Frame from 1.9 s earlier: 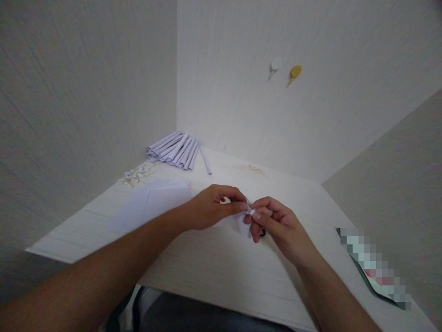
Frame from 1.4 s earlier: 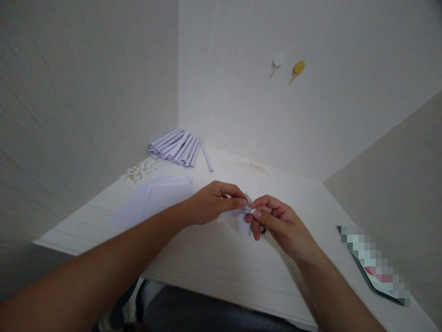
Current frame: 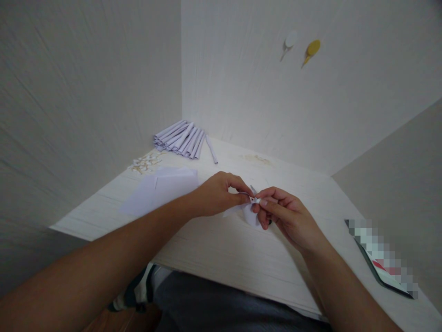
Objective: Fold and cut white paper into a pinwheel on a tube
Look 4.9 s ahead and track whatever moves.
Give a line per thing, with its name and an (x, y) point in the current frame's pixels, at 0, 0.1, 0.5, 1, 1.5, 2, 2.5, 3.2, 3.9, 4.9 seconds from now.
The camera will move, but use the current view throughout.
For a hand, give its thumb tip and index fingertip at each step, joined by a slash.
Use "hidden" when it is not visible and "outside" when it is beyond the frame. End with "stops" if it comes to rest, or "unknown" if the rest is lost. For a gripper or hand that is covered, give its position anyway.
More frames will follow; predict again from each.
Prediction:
left hand: (251, 199)/(256, 200) (251, 200)/(255, 201) (251, 197)/(251, 194) (255, 194)/(255, 195) (253, 190)/(255, 196) (252, 194)/(250, 194) (252, 193)/(254, 196) (252, 194)/(251, 194) (250, 203)/(252, 205) (250, 196)/(249, 199)

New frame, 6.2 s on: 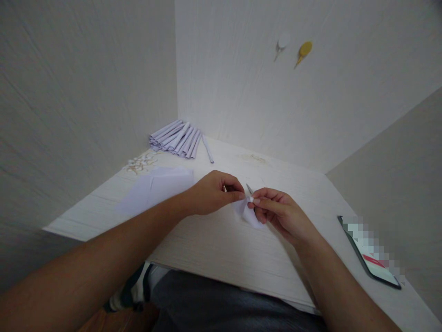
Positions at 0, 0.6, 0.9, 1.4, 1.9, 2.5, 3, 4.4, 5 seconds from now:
white paper pinwheel: (246, 208) (245, 208) (245, 207) (245, 208) (245, 207) (244, 211) (244, 209) (239, 212) (245, 192)
left hand: (246, 197)/(245, 199) (245, 195)/(245, 200) (244, 195)/(243, 198) (244, 197)/(245, 198) (242, 195)/(244, 199) (242, 199)/(245, 202) (241, 198)/(243, 201) (240, 199)/(242, 200) (239, 178)/(237, 161)
right hand: (254, 201)/(252, 199) (254, 200)/(253, 199) (254, 200)/(253, 198) (253, 201)/(252, 199) (252, 200)/(252, 198) (252, 203)/(251, 202) (250, 202)/(250, 201) (247, 207)/(247, 204) (259, 194)/(259, 191)

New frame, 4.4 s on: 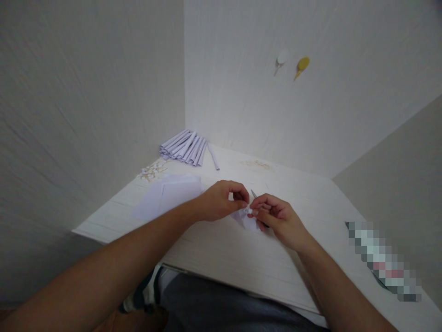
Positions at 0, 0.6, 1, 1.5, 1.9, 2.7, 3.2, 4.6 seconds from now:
white paper pinwheel: (245, 217) (250, 198) (254, 191) (255, 190) (255, 196) (255, 200) stops
left hand: (246, 205)/(248, 206) (245, 185)/(242, 169) (254, 199)/(254, 204) (253, 197)/(254, 204) (255, 203)/(255, 207) (250, 203)/(258, 207) (248, 204)/(252, 208) (248, 206)/(247, 211)
right hand: (252, 213)/(252, 209) (263, 200)/(264, 197) (266, 194)/(268, 192) (264, 199)/(263, 196) (262, 201)/(256, 199) (260, 204)/(256, 202) (258, 205)/(265, 203) (256, 205)/(263, 205)

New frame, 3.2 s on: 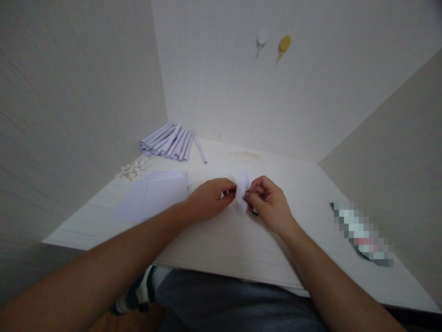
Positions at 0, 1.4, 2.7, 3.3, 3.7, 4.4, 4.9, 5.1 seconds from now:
white paper pinwheel: (241, 192) (241, 193) (240, 187) (239, 186) (238, 179) (242, 183) stops
left hand: (234, 195)/(239, 198) (235, 197)/(234, 202) (234, 192)/(231, 198) (236, 191)/(233, 197) (234, 185)/(234, 190) (235, 188)/(234, 195) (235, 187)/(237, 189) (234, 188)/(240, 189)
right hand: (244, 195)/(250, 193) (242, 195)/(249, 195) (242, 189)/(244, 191) (243, 187)/(247, 191) (244, 188)/(241, 193) (245, 193)/(248, 194) stops

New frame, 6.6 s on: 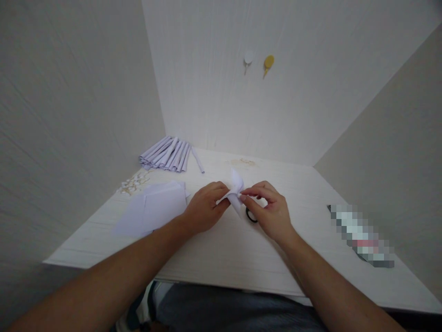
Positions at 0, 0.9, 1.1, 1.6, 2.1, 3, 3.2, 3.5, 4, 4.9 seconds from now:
white paper pinwheel: (234, 194) (236, 199) (237, 199) (238, 201) (239, 201) (239, 199) (240, 199) (241, 198) (252, 185) (263, 179)
rolled white paper tube: (198, 160) (198, 160) (198, 160) (198, 160) (198, 160) (198, 160) (198, 160) (198, 160) (207, 160) (228, 160)
left hand: (233, 198)/(234, 202) (234, 203)/(235, 210) (234, 204)/(235, 211) (233, 204)/(232, 211) (231, 206)/(227, 214) (232, 202)/(228, 207) (231, 201)/(228, 204) (224, 196)/(223, 198) (207, 163)/(206, 166) (231, 161)/(228, 171)
right hand: (243, 196)/(241, 195) (240, 199)/(239, 202) (239, 200)/(239, 204) (238, 201)/(238, 205) (236, 205)/(237, 208) (237, 204)/(237, 207) (238, 204)/(236, 205) (240, 201)/(240, 203) (252, 189)/(252, 194) (263, 181)/(263, 190)

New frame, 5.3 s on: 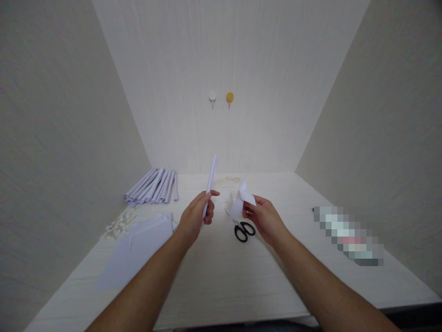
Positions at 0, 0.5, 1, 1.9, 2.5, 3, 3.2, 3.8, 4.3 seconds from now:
white paper pinwheel: (240, 200) (245, 197) (245, 197) (236, 208) (234, 212) (235, 208) stops
rolled white paper tube: (209, 186) (219, 189) (219, 197) (217, 206) (214, 208) (216, 207) (217, 205) (217, 204) (214, 208)
left hand: (211, 194)/(218, 195) (215, 200)/(219, 199) (219, 205)/(219, 203) (219, 205)/(216, 203) (217, 207)/(219, 204) (214, 208)/(224, 199) (216, 207)/(224, 195) (220, 206)/(225, 196) (220, 206)/(224, 199)
right hand: (240, 201)/(243, 206) (245, 197)/(246, 203) (243, 202)/(244, 203) (236, 212)/(237, 212) (234, 213)/(234, 215) (235, 210)/(235, 211) stops

